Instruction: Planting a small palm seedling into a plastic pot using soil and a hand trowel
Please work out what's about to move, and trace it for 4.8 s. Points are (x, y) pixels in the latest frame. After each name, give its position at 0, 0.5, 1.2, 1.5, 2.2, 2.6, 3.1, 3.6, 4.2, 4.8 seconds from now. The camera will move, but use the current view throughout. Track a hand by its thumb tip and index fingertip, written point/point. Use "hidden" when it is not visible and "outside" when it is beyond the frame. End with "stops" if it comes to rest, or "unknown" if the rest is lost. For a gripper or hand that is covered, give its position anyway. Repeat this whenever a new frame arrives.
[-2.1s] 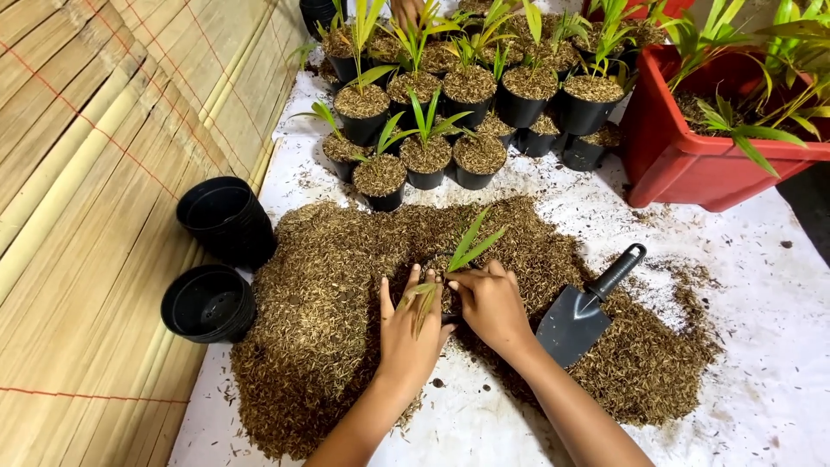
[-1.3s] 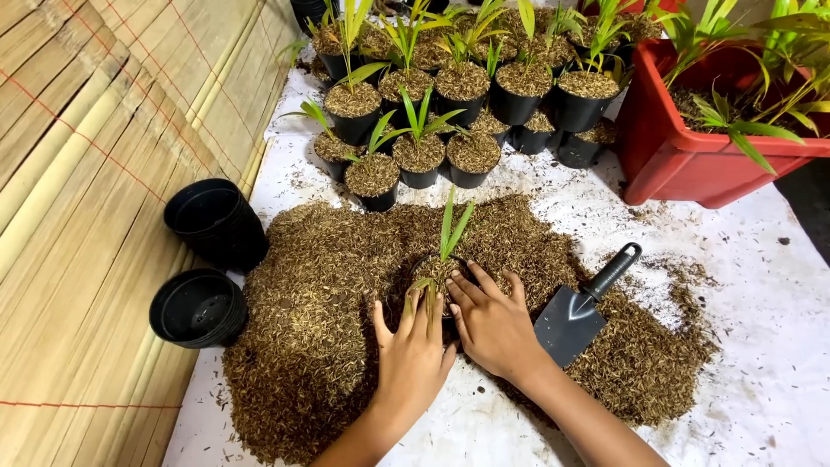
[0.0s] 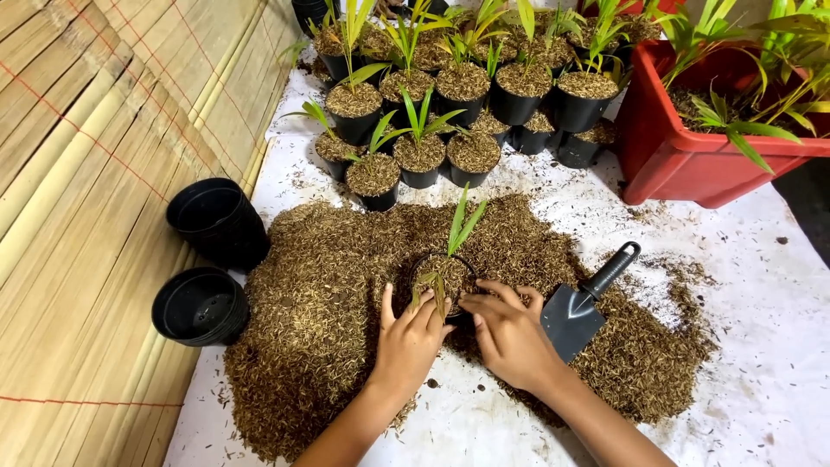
black hand trowel: (584, 301) (584, 301) (584, 301) (584, 301) (584, 301) (584, 301) (569, 315) (588, 299) (625, 251) (604, 259)
left hand: (447, 325)/(443, 304) (454, 317)/(431, 278) (459, 325)/(436, 273) (458, 323)/(433, 275) (448, 325)/(440, 292) (443, 317)/(441, 296) (454, 320)/(422, 274) (455, 322)/(408, 271) stops
right hand: (478, 315)/(466, 308) (474, 298)/(462, 283) (456, 299)/(448, 277) (458, 301)/(446, 278) (456, 303)/(450, 274) (460, 307)/(453, 286) (581, 264)/(562, 241) (615, 264)/(631, 302) (629, 247)/(665, 276) (599, 255)/(629, 298)

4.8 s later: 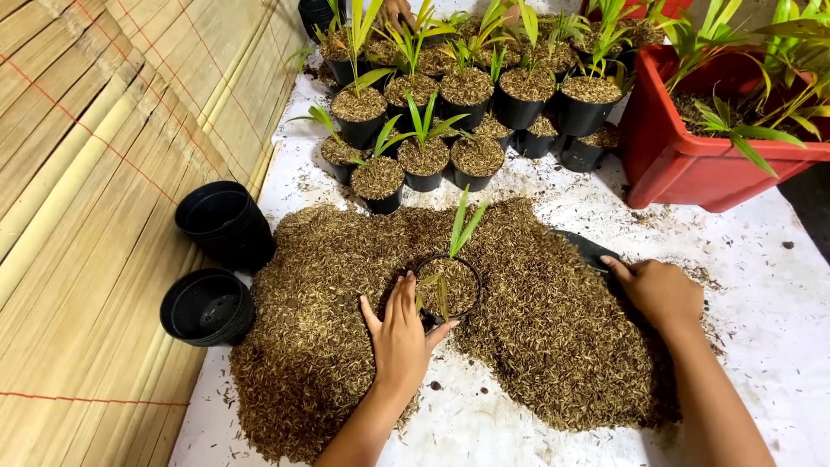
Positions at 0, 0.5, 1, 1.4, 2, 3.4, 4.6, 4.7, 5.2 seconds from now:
black hand trowel: (610, 263) (553, 264) (512, 261) (513, 271) (520, 286) (507, 258) (579, 250) (556, 252) (524, 248)
left hand: (459, 323)/(408, 276) (458, 321)/(409, 275) (459, 320)/(411, 274) (459, 321)/(410, 274) (458, 321)/(409, 276) (462, 325)/(431, 279) (463, 323)/(411, 278) (463, 323)/(410, 276) (468, 327)/(413, 260)
right hand: (605, 259)/(635, 302) (563, 264)/(597, 300) (509, 268)/(546, 261) (547, 286)/(548, 263) (566, 309)/(552, 280) (543, 285)/(534, 248) (614, 260)/(607, 267) (592, 263)/(581, 269) (563, 276)/(553, 246)

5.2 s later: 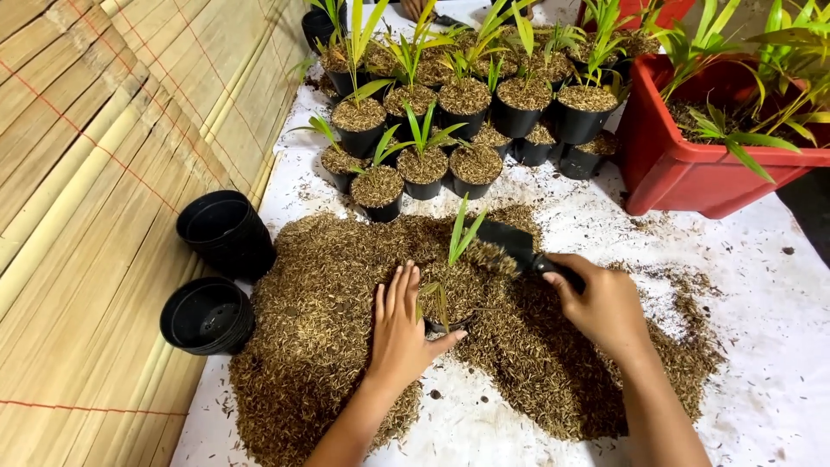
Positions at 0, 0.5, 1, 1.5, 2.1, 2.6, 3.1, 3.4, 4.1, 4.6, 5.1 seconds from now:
black plastic pot with palm seedling: (447, 300) (449, 298) (449, 298) (447, 299) (447, 296) (448, 300) (451, 299) (447, 301) (448, 307) (447, 307) (448, 316)
black hand trowel: (521, 254) (517, 279) (513, 284) (503, 288) (496, 270) (516, 284) (632, 265) (614, 277) (529, 293) (508, 285) (554, 306)
left hand: (466, 333)/(411, 267) (454, 335)/(441, 267) (448, 336)/(441, 258) (451, 332)/(421, 250) (457, 330)/(414, 262) (449, 346)/(442, 245) (436, 342)/(458, 250) (437, 345)/(455, 247) (483, 331)/(407, 269) (468, 346)/(417, 265) (460, 356)/(455, 274)
right hand: (560, 282)/(550, 252) (551, 313)/(549, 276) (550, 318)/(550, 287) (538, 319)/(535, 292) (530, 296)/(525, 278) (553, 323)/(553, 292) (654, 299)/(654, 277) (645, 308)/(640, 288) (566, 320)/(553, 297) (542, 328)/(546, 296) (580, 339)/(587, 324)

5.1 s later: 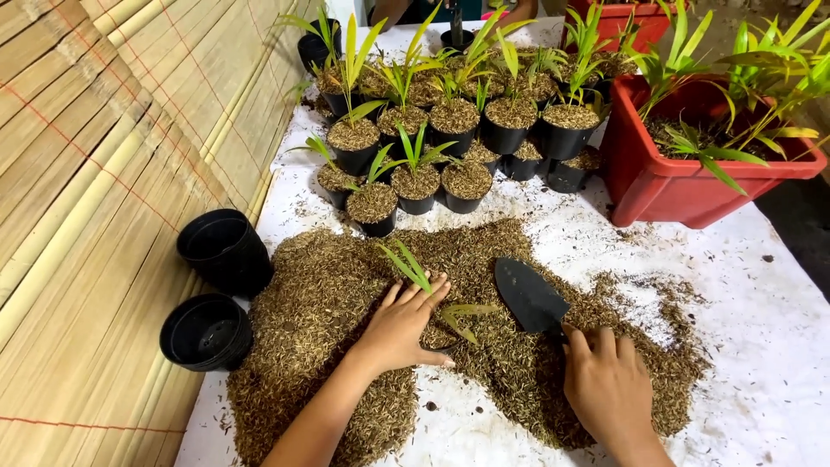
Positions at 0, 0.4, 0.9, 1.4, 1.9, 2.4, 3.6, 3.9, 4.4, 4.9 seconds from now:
black plastic pot with palm seedling: (441, 323) (442, 322) (439, 327) (444, 321) (440, 323) (440, 322) (433, 306) (435, 315) stops
black hand trowel: (545, 311) (546, 313) (546, 313) (546, 313) (546, 313) (546, 313) (669, 293) (687, 342) (626, 309) (500, 303)
left hand: (453, 362)/(447, 281) (461, 361)/(424, 264) (454, 363)/(433, 284) (458, 359)/(433, 296) (456, 356)/(420, 292) (462, 358)/(420, 293) (438, 334)/(449, 319) (449, 347)/(424, 310) (453, 342)/(404, 277) (471, 338)/(409, 289)
right hand: (570, 343)/(577, 328) (489, 332)/(466, 290) (454, 346)/(446, 297) (477, 328)/(447, 293) (471, 339)/(441, 294) (458, 347)/(448, 306) (684, 330)/(704, 314) (700, 372)/(710, 371) (646, 331)/(641, 337) (522, 332)/(517, 335)

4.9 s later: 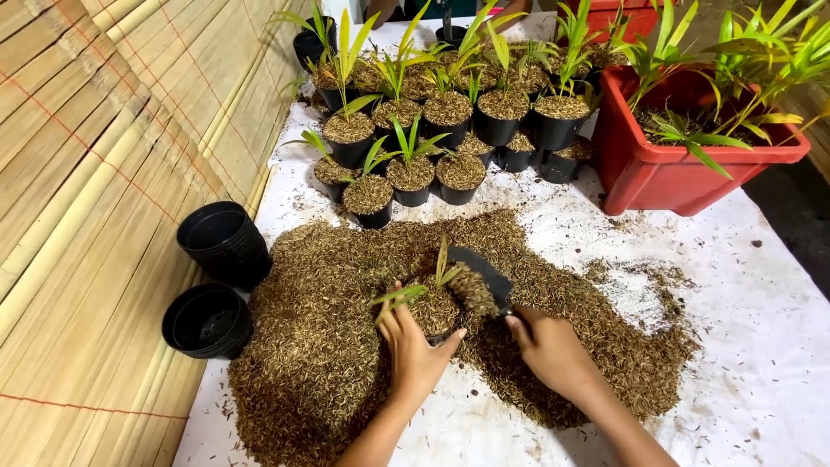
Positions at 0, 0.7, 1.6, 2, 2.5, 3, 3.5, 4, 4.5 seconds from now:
black hand trowel: (493, 296) (523, 298) stops
left hand: (465, 330)/(404, 283) (446, 344)/(411, 270) (441, 362)/(429, 279) (446, 363)/(420, 286) (437, 349)/(418, 303) (441, 346)/(427, 311) (444, 350)/(421, 287) (442, 351)/(428, 287) (444, 346)/(422, 303)
right hand: (514, 323)/(510, 326) (544, 323)/(558, 317) (480, 336)/(441, 285) (463, 340)/(443, 295) (489, 344)/(449, 294) (435, 352)/(443, 307) (460, 340)/(432, 292) (483, 325)/(450, 287) (469, 332)/(449, 290)

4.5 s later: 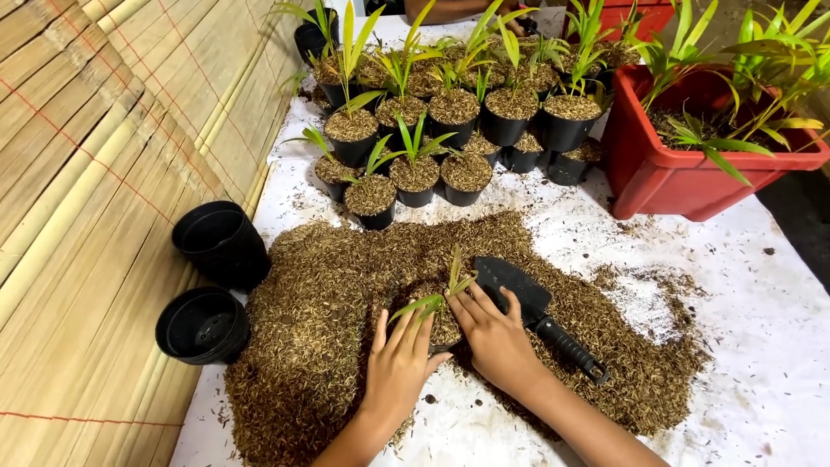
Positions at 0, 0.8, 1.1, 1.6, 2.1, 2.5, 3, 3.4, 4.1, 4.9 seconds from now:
left hand: (450, 355)/(427, 311) (439, 353)/(441, 335) (440, 354)/(440, 336) (436, 353)/(443, 343) (441, 355)/(427, 325) (437, 354)/(427, 332) (449, 368)/(431, 294) (450, 361)/(436, 293) (450, 360)/(431, 315) (411, 347)/(414, 334)
right hand: (475, 341)/(455, 297) (491, 361)/(449, 309) (452, 365)/(447, 326) (450, 382)/(450, 332) (493, 357)/(461, 316) (501, 345)/(457, 314) (480, 351)/(447, 306) (476, 353)/(448, 300) (452, 367)/(445, 325) (545, 327)/(539, 298)

